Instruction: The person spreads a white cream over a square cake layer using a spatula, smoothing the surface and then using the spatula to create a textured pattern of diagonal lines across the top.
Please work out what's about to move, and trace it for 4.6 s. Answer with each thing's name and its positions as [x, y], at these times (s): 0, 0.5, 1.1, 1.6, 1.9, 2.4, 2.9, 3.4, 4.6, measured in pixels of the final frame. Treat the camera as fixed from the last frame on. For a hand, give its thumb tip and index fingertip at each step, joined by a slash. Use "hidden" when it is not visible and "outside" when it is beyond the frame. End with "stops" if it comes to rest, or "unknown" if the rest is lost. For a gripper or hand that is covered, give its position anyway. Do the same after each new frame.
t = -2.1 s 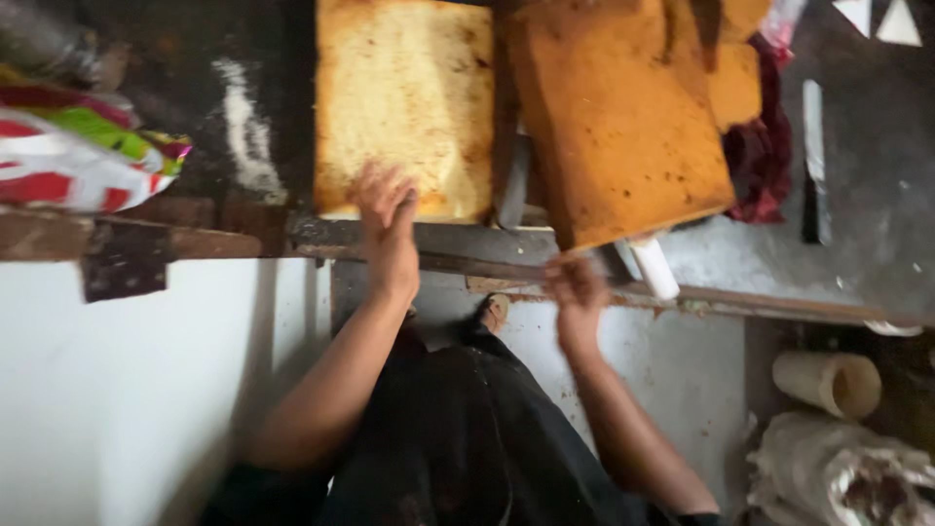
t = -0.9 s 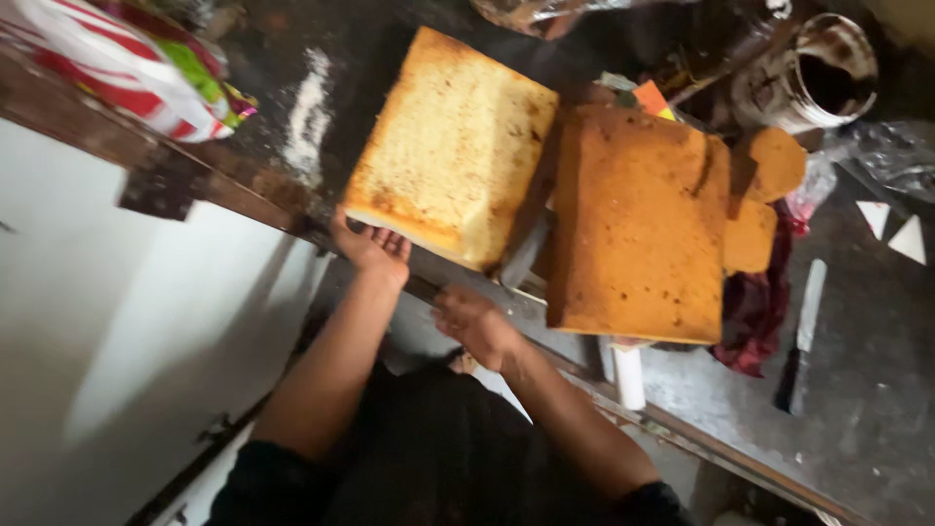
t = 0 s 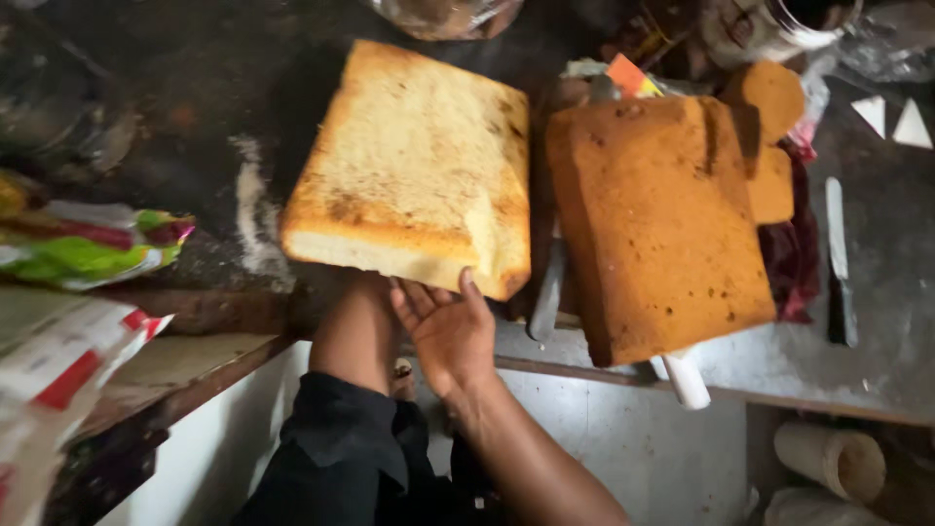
pale square sponge cake layer: [415, 168] [376, 164] [693, 428] [757, 428] [799, 419] [828, 374] [885, 392] stops
black-handled metal icing spatula: [840, 263] [840, 263] [840, 263] [840, 263] [840, 263] [840, 263] [794, 252] [835, 289] [835, 289]
left hand: [358, 171]/[385, 160] [375, 204]/[402, 198] [656, 349]/[669, 354] [701, 359]/[711, 368] [716, 366]/[725, 372] [760, 322]/[740, 300] [739, 283]/[748, 254] [763, 338]/[766, 323] [776, 342]/[772, 318]
right hand: [471, 269]/[426, 259] [584, 353]/[539, 294] outside [886, 513]/[853, 481] [933, 463]/[898, 437] [892, 372]/[931, 349] [845, 379]/[854, 339] [830, 340]/[852, 304] [787, 406]/[790, 374]

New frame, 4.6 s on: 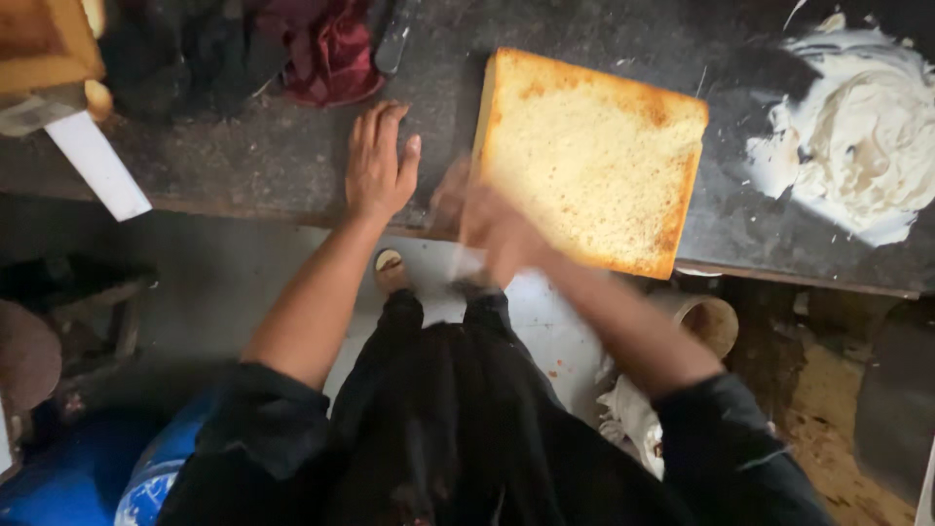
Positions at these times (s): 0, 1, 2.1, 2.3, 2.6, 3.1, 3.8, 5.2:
left hand: [417, 136]/[403, 104] [437, 147]/[427, 119] [437, 152]/[415, 119] [436, 152]/[417, 121] [434, 154]/[419, 121] [418, 142]/[405, 102] [440, 155]/[428, 113] [416, 153]/[397, 119]
right hand: [474, 220]/[465, 176] [552, 200]/[593, 153] [515, 260]/[523, 212] [533, 227]/[542, 178] [563, 148]/[576, 95] [472, 194]/[492, 129] [561, 227]/[604, 196] [514, 190]/[515, 129]

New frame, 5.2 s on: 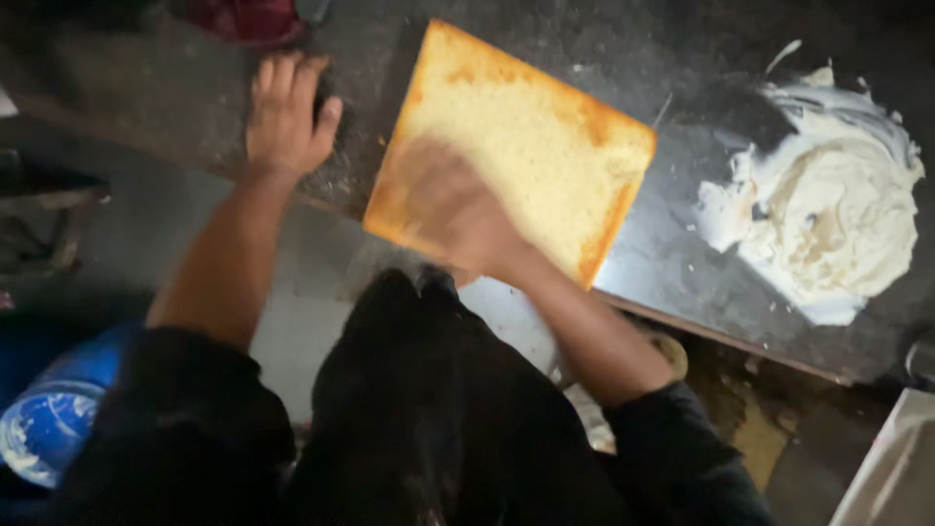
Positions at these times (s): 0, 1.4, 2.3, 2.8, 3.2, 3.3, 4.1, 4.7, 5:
black-handled metal icing spatula: [314, 9] [314, 9] [314, 9] [314, 9] [314, 9] [314, 9] [314, 9] [536, 189] [776, 354]
left hand: [341, 112]/[325, 69] [323, 88]/[309, 57] [358, 81]/[353, 51] [366, 88]/[358, 59] [358, 90]/[349, 61] [350, 86]/[342, 59] [357, 62]/[336, 11] [466, 207]/[474, 176] [557, 314]/[600, 246]
right hand: [439, 178]/[446, 111] [393, 225]/[385, 159] [502, 219]/[546, 185] [486, 178]/[542, 154] [422, 142]/[471, 106] [562, 178]/[601, 159] [636, 287]/[681, 288] [550, 189]/[606, 176] [707, 321]/[758, 308]

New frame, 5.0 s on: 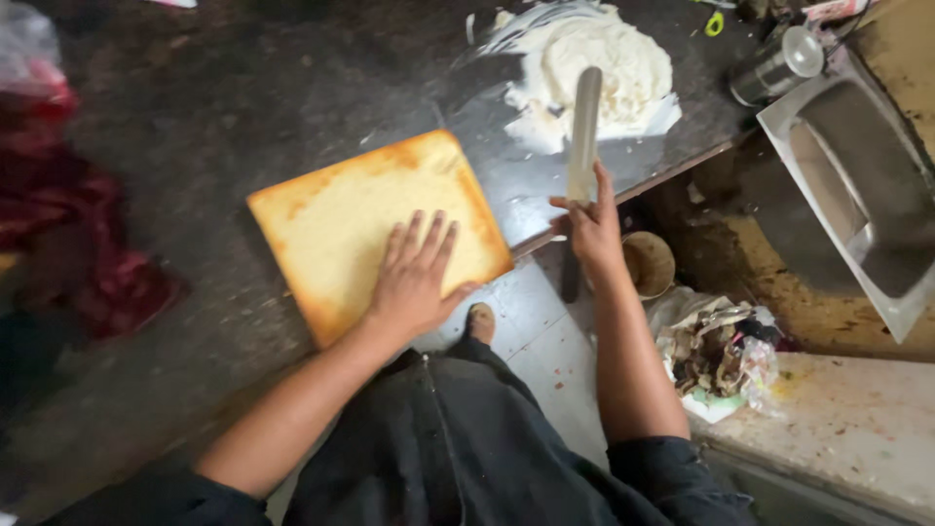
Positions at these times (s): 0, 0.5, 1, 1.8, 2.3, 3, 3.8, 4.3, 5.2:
black-handled metal icing spatula: [580, 183] [611, 163] [548, 214] [442, 230] [450, 226] [538, 156] [527, 180] [410, 290] [365, 317]
left hand: [475, 288]/[454, 227] [470, 247]/[440, 199] [358, 260]/[316, 225] [225, 289]/[180, 265] [230, 288]/[185, 265] [234, 286]/[191, 261] [245, 287]/[201, 270] [226, 284]/[182, 264] [240, 287]/[214, 268]
right hand: [570, 202]/[586, 167] [599, 182]/[604, 146] [548, 227]/[534, 198] [477, 249]/[457, 217] [470, 251]/[455, 229] [556, 189]/[549, 142] [538, 201]/[529, 171] [467, 309]/[450, 277] [399, 335]/[399, 299]

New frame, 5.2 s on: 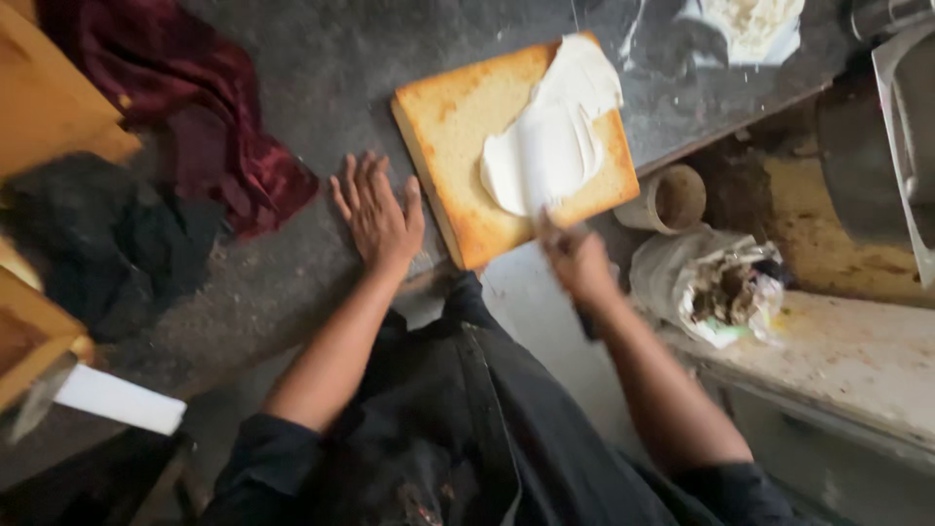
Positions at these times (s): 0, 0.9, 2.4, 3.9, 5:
black-handled metal icing spatula: [549, 226] [560, 226] [681, 173] [532, 118] [541, 138]
left hand: [413, 187]/[384, 165] [418, 189]/[390, 168] [576, 184]/[575, 174] [435, 263]/[423, 228] [433, 182]/[428, 162]
right hand: [543, 249]/[544, 215] [588, 246]/[585, 234] [700, 194]/[673, 177] [533, 136]/[536, 107] [550, 160]/[540, 132]

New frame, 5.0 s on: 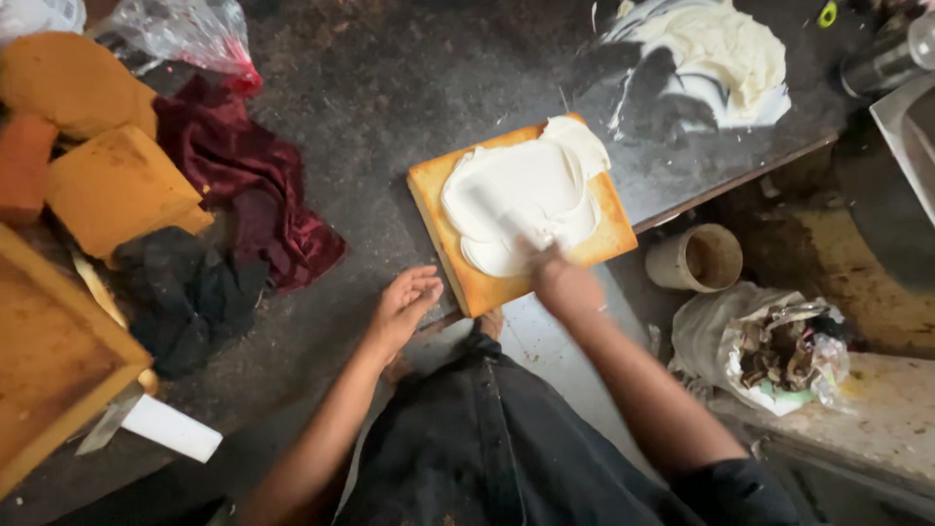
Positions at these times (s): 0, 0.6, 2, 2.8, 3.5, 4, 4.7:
black-handled metal icing spatula: [538, 248] [597, 248] [523, 253] [495, 216] [596, 209] [579, 226] [563, 231]
left hand: [435, 295]/[433, 275] [440, 215]/[449, 196] [357, 274]/[312, 248] [367, 276]/[328, 252] [369, 273]/[323, 256] [368, 276]/[324, 259] [368, 270]/[333, 250]
right hand: [546, 268]/[536, 242] [589, 279]/[597, 249] [544, 273]/[537, 245] [503, 244]/[505, 210] [594, 223]/[591, 195] [575, 243]/[569, 226] [543, 259]/[548, 227]

